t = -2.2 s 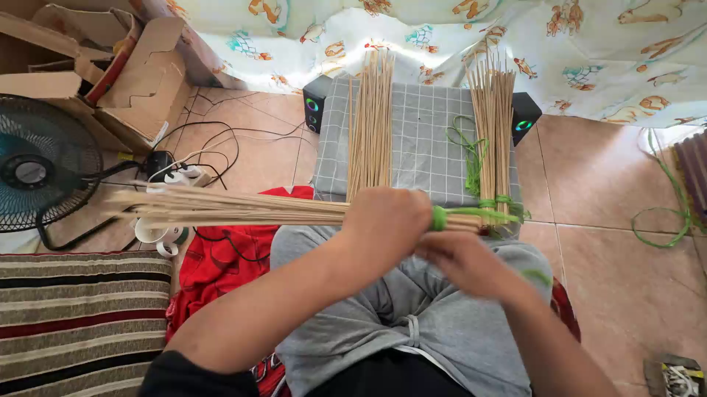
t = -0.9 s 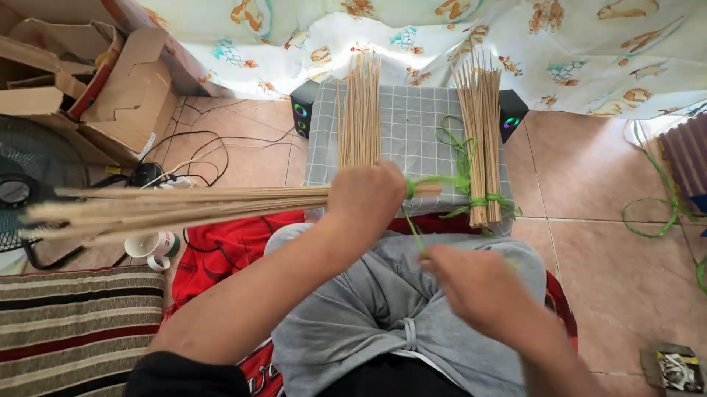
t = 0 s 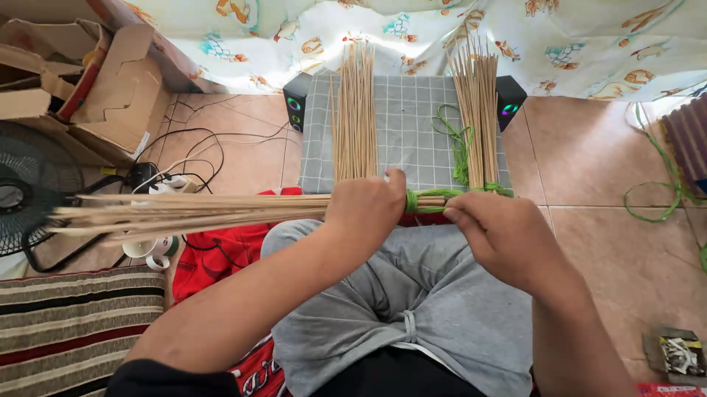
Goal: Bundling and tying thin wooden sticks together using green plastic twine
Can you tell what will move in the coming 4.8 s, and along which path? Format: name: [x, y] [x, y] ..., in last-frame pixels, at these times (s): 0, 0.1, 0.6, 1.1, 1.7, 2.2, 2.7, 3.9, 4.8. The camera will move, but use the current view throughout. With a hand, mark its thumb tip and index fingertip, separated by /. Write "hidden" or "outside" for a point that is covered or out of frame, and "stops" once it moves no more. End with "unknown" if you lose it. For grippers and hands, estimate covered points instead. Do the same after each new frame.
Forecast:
tied bundle of wooden sticks: [254, 210] [282, 211] [374, 275] [378, 251] [376, 242] [375, 239] [370, 230] [374, 242] [371, 243]
green plastic twine: [420, 201] [421, 200] [426, 187] [417, 179] [413, 176] [411, 168] [419, 175] [413, 172] [408, 175]
left hand: [384, 196]/[387, 169] [403, 214]/[399, 168] [430, 206]/[429, 193] [407, 167]/[417, 180] [403, 157]/[406, 171] [412, 158]/[412, 173] [412, 152]/[418, 145] [414, 182]/[414, 176] [408, 165]/[411, 158]
right hand: [453, 211]/[450, 218] [455, 206]/[447, 214] [455, 178]/[447, 191] [433, 160]/[425, 170] [427, 156]/[427, 171] [425, 165]/[417, 169] [406, 176]/[398, 177] [418, 165]/[415, 164] [416, 166]/[415, 160]

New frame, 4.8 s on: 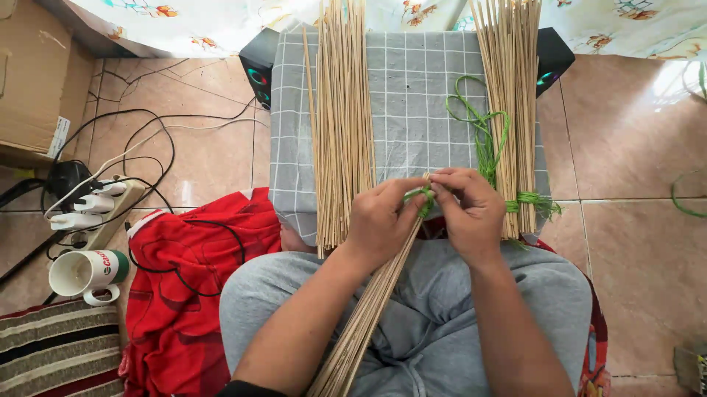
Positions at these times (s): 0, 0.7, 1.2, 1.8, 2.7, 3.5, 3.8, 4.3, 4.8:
tied bundle of wooden sticks: [376, 296] [373, 287] [373, 287] [373, 288] [456, 277] [538, 92] [517, 106] [514, 112] [514, 112]
green plastic twine: [423, 201] [413, 205] [412, 205] [411, 205] hidden hidden [536, 193] [522, 196] [522, 196]
left hand: [424, 193]/[428, 184] [417, 197]/[422, 202] [420, 191]/[419, 201] [405, 180]/[413, 178] [308, 148]/[314, 129] [378, 171]/[381, 163] [376, 171]/[379, 163] [363, 158]/[365, 153] [340, 162]/[318, 142]
right hand: [432, 183]/[431, 177] [429, 190]/[428, 192] [425, 197]/[425, 200] [430, 197]/[434, 213] [588, 249]/[594, 233] [535, 184]/[555, 162] [520, 191]/[543, 173] [390, 246]/[390, 211] [389, 234]/[389, 203]

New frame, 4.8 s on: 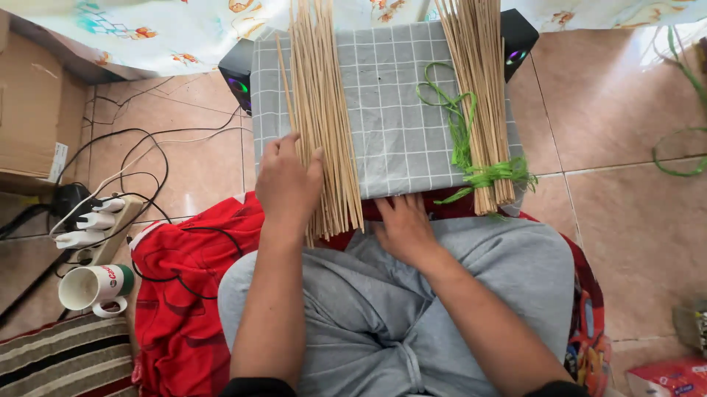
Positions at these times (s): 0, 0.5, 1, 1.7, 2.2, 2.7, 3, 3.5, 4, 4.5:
bunch of thin wooden sticks: [329, 119] [329, 119] [329, 119] [341, 126] [349, 130] stops
left hand: [319, 153]/[297, 137] [319, 158]/[302, 141] [327, 161]/[306, 142] [347, 169]/[334, 150] [350, 170]/[331, 147] [353, 172]/[335, 149] [352, 169]/[342, 146] [352, 170]/[345, 147] stops
right hand: [377, 221]/[373, 191] [378, 218]/[375, 191] [361, 213]/[380, 178] [349, 216]/[363, 178] unknown

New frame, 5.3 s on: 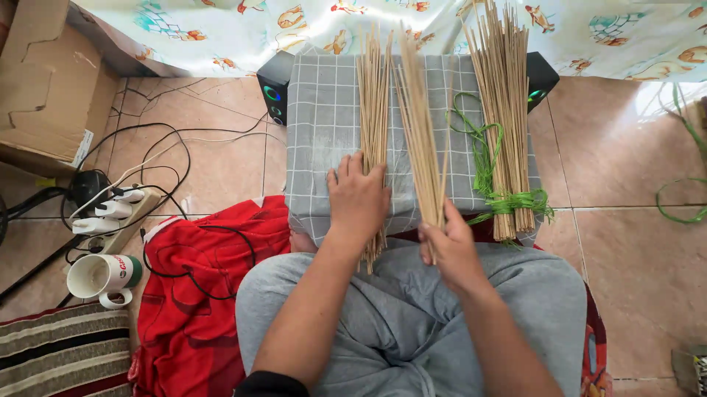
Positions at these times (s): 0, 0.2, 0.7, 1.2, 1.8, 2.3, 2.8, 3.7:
bunch of thin wooden sticks: [423, 149] [433, 138] [334, 137] [303, 130] [295, 130] [353, 91] [353, 88] [340, 103]
green plastic twine: [479, 141] [479, 141] [479, 141] [479, 141] [479, 141] [476, 144] [465, 142] [493, 198]
left hand: [385, 191]/[381, 166] [398, 174]/[384, 152] [378, 149]/[389, 155] [353, 137]/[373, 143] [349, 137]/[369, 147] [348, 133]/[354, 139] [353, 140]/[354, 146] [380, 143]/[382, 157]
right hand: [423, 226]/[435, 189] [431, 233]/[442, 190] [405, 236]/[403, 210] [466, 216]/[423, 193] [393, 231]/[386, 209] [484, 165]/[491, 155] [479, 159]/[472, 137] [582, 238]/[582, 220]

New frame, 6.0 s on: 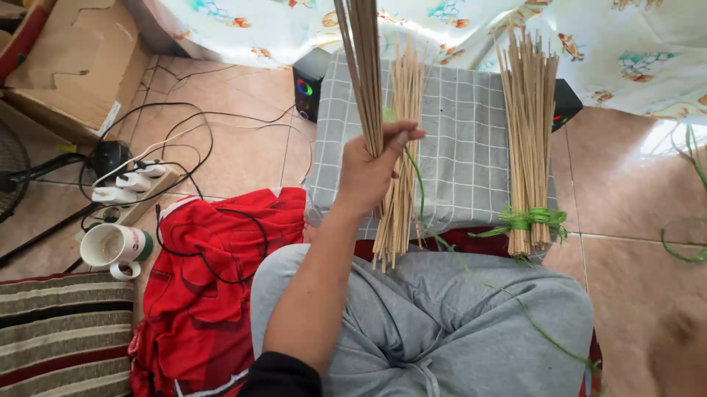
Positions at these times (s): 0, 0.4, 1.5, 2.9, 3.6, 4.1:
bunch of thin wooden sticks: [368, 99] [402, 111] [355, 103] [399, 117] [377, 128] [379, 129]
bunch of thin wooden sticks: [402, 165] [402, 165] [402, 165] [437, 154] [444, 151] [448, 135]
green plastic twine: [486, 283] [447, 209] [503, 294] stops
left hand: [403, 137]/[411, 128] [435, 157]/[447, 151] [385, 132]/[389, 131] [389, 171]/[387, 180] [396, 169]/[401, 168] [402, 168]/[402, 171]
right hand: [650, 307]/[661, 299] [430, 208]/[448, 162] [413, 226]/[415, 215] [390, 220]/[418, 185] [410, 219]/[420, 188] [413, 225]/[426, 189]

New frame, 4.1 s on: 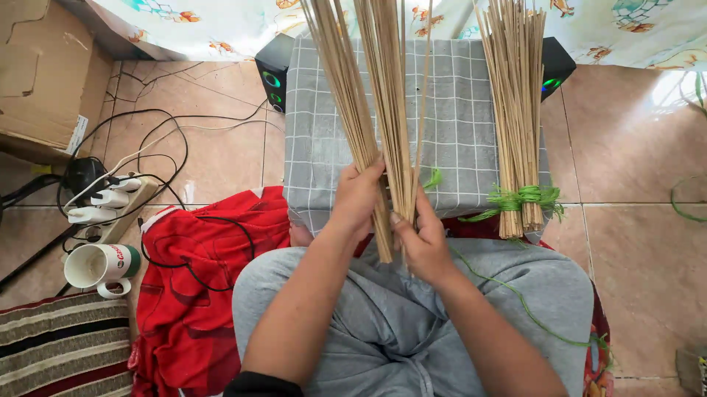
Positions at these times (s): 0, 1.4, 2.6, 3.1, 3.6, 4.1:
bunch of thin wooden sticks: [353, 116] [317, 122] [323, 118] [375, 102] [373, 103] [282, 109]
green plastic twine: [494, 280] [494, 280] [494, 280] [494, 280] [494, 280] [506, 292]
left hand: [382, 155]/[384, 158] [379, 140]/[372, 142] [388, 143]/[385, 141] [425, 150]/[418, 147] [423, 149]/[421, 142] [354, 118]/[349, 104]
right hand: [397, 216]/[409, 176] [428, 196]/[419, 182] [415, 215]/[414, 175] [394, 224]/[403, 200] [391, 220]/[397, 217] [508, 195]/[460, 167]

